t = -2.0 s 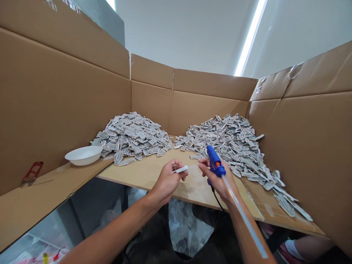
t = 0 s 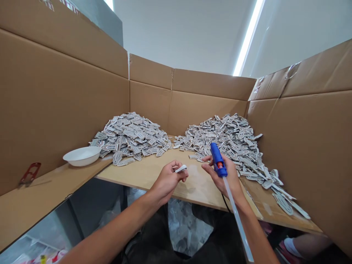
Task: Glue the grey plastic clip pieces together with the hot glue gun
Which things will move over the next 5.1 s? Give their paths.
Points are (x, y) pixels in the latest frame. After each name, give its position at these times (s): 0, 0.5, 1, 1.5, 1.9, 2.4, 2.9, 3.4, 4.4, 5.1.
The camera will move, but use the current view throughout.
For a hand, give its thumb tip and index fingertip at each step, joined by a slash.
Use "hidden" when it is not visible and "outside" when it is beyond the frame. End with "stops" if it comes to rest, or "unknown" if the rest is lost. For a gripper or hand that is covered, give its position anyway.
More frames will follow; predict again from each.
blue hot glue gun: (218, 160) (216, 163) (214, 164) (214, 163) (212, 166) (206, 166) (220, 165) (206, 171) (205, 167) (198, 171)
grey plastic clip: (181, 169) (183, 170) (188, 174) (191, 171) (192, 172) (190, 172) (183, 162) (181, 158) (180, 159) (178, 159)
left hand: (192, 173)/(183, 171) (195, 179)/(188, 175) (194, 185)/(195, 177) (195, 180)/(197, 171) (195, 185)/(199, 172) (195, 174)/(195, 171) (188, 159)/(185, 164) (188, 161)/(186, 155) (190, 161)/(186, 154) (183, 162)/(184, 158)
right hand: (201, 162)/(208, 163) (198, 169)/(207, 170) (197, 168)/(202, 167) (198, 166)/(201, 164) (199, 166)/(201, 165) (197, 166)/(198, 165) (210, 164)/(203, 170) (195, 173)/(198, 181) (194, 165)/(196, 181) (184, 172)/(188, 176)

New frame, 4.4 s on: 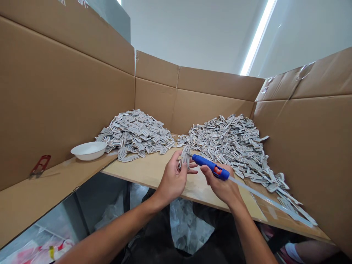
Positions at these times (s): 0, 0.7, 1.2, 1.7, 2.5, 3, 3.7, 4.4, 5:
blue hot glue gun: (211, 167) (204, 171) (221, 163) (228, 161) (217, 171) (217, 171) (216, 171) (213, 173) (233, 161)
grey plastic clip: (185, 158) (183, 158) (184, 157) (189, 160) (191, 166) (191, 166) (190, 165) (189, 166) (192, 167)
left hand: (195, 160)/(191, 153) (188, 161)/(189, 157) (190, 160)/(183, 159) (193, 161)/(189, 163) (194, 162)/(191, 165) (195, 161)/(190, 165) (196, 163)/(190, 165) (195, 163)/(190, 165) (198, 164)/(192, 167)
right hand: (200, 164)/(201, 181) (190, 171)/(193, 175) (207, 161)/(214, 168) (217, 157)/(218, 168) (209, 175)/(207, 182) (209, 175)/(208, 181) (205, 173)/(207, 181) (198, 177)/(203, 181) (216, 158)/(220, 163)

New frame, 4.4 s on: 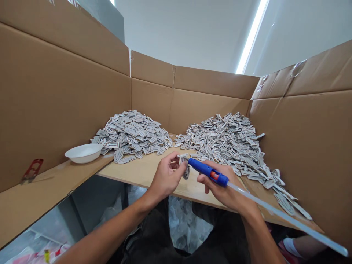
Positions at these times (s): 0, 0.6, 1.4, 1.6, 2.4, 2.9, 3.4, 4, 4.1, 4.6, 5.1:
blue hot glue gun: (208, 172) (228, 160) (233, 155) (235, 155) (228, 159) (228, 157) (215, 161) (213, 162) (214, 163) (211, 163) (217, 162)
grey plastic clip: (185, 166) (188, 166) (189, 168) (189, 168) (187, 166) (187, 166) (194, 170) (195, 171) (196, 171) (194, 171) (191, 167)
left hand: (191, 162)/(186, 164) (194, 163)/(189, 166) (193, 169)/(189, 168) (193, 169)/(189, 168) (190, 166)/(186, 166) (192, 165)/(186, 166) (200, 168)/(199, 172) (201, 169)/(201, 175) (201, 169)/(201, 174) (199, 170)/(199, 175) (193, 166)/(193, 171)
right hand: (193, 176)/(199, 180) (211, 157)/(216, 162) (213, 155)/(217, 155) (214, 157)/(221, 154) (216, 173)/(220, 158) (218, 169)/(221, 158) (195, 163)/(201, 171) (194, 168)/(202, 169) (195, 166)/(203, 167) (193, 169)/(200, 166) (200, 161)/(203, 165)

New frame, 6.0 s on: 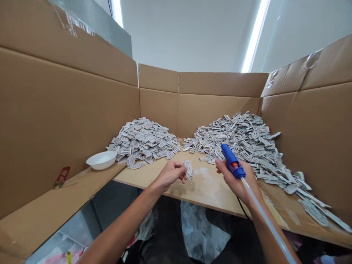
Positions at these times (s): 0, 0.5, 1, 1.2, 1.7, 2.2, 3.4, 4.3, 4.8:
blue hot glue gun: (232, 161) (237, 161) (241, 162) (240, 162) (224, 170) (213, 171) (214, 165) (212, 164) (217, 168)
grey plastic clip: hidden hidden hidden hidden hidden (198, 161) (198, 168) (196, 168) (195, 168)
left hand: (188, 170)/(188, 175) (169, 128)/(166, 128) (191, 163)/(192, 164) (194, 165)/(194, 166) (204, 164)/(204, 165) (197, 163)/(195, 160) (207, 173)/(200, 167) (204, 166)/(200, 168) (206, 171)/(201, 168)

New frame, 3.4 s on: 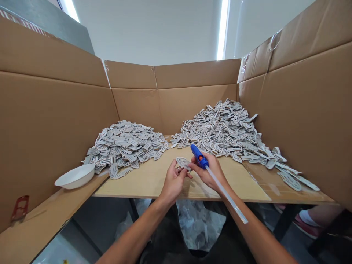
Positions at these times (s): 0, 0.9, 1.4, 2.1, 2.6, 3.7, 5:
blue hot glue gun: (199, 157) (197, 157) (200, 160) (200, 161) (200, 160) (211, 153) (202, 161)
grey plastic clip: (184, 164) (181, 164) (179, 165) (180, 164) (179, 164) (175, 158) (179, 165)
left hand: (193, 167)/(186, 162) (188, 160)/(186, 163) (190, 165)/(186, 163) (191, 166)/(186, 162) (191, 167)/(183, 162) (175, 160)/(174, 164) (180, 161)/(179, 166)
right hand: (189, 164)/(192, 162) (187, 161)/(193, 164) (190, 161)/(198, 173) (190, 162)/(200, 175) (191, 160)/(205, 180) (199, 152)/(210, 167) (193, 160)/(200, 179)

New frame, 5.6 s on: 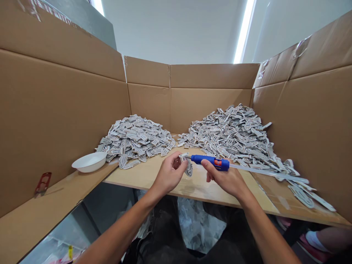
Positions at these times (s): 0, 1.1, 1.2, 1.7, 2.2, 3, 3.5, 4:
blue hot glue gun: (210, 163) (215, 158) (216, 156) (222, 154) (214, 160) (232, 155) (250, 150) (245, 151)
grey plastic clip: (187, 164) (189, 166) (190, 166) (192, 167) (194, 171) (197, 175) (179, 164) hidden
left hand: (191, 160)/(186, 165) (196, 163)/(189, 167) (197, 165)/(190, 168) (199, 166)/(193, 168) (203, 169)/(193, 172) (206, 176)/(197, 180) (182, 164)/(177, 169) (165, 130)/(164, 129)
right hand: (201, 160)/(210, 181) (203, 156)/(210, 168) (204, 154)/(208, 164) (205, 154)/(206, 163) (196, 167)/(198, 170) (208, 154)/(220, 162) (223, 148)/(237, 156) (222, 150)/(230, 158)

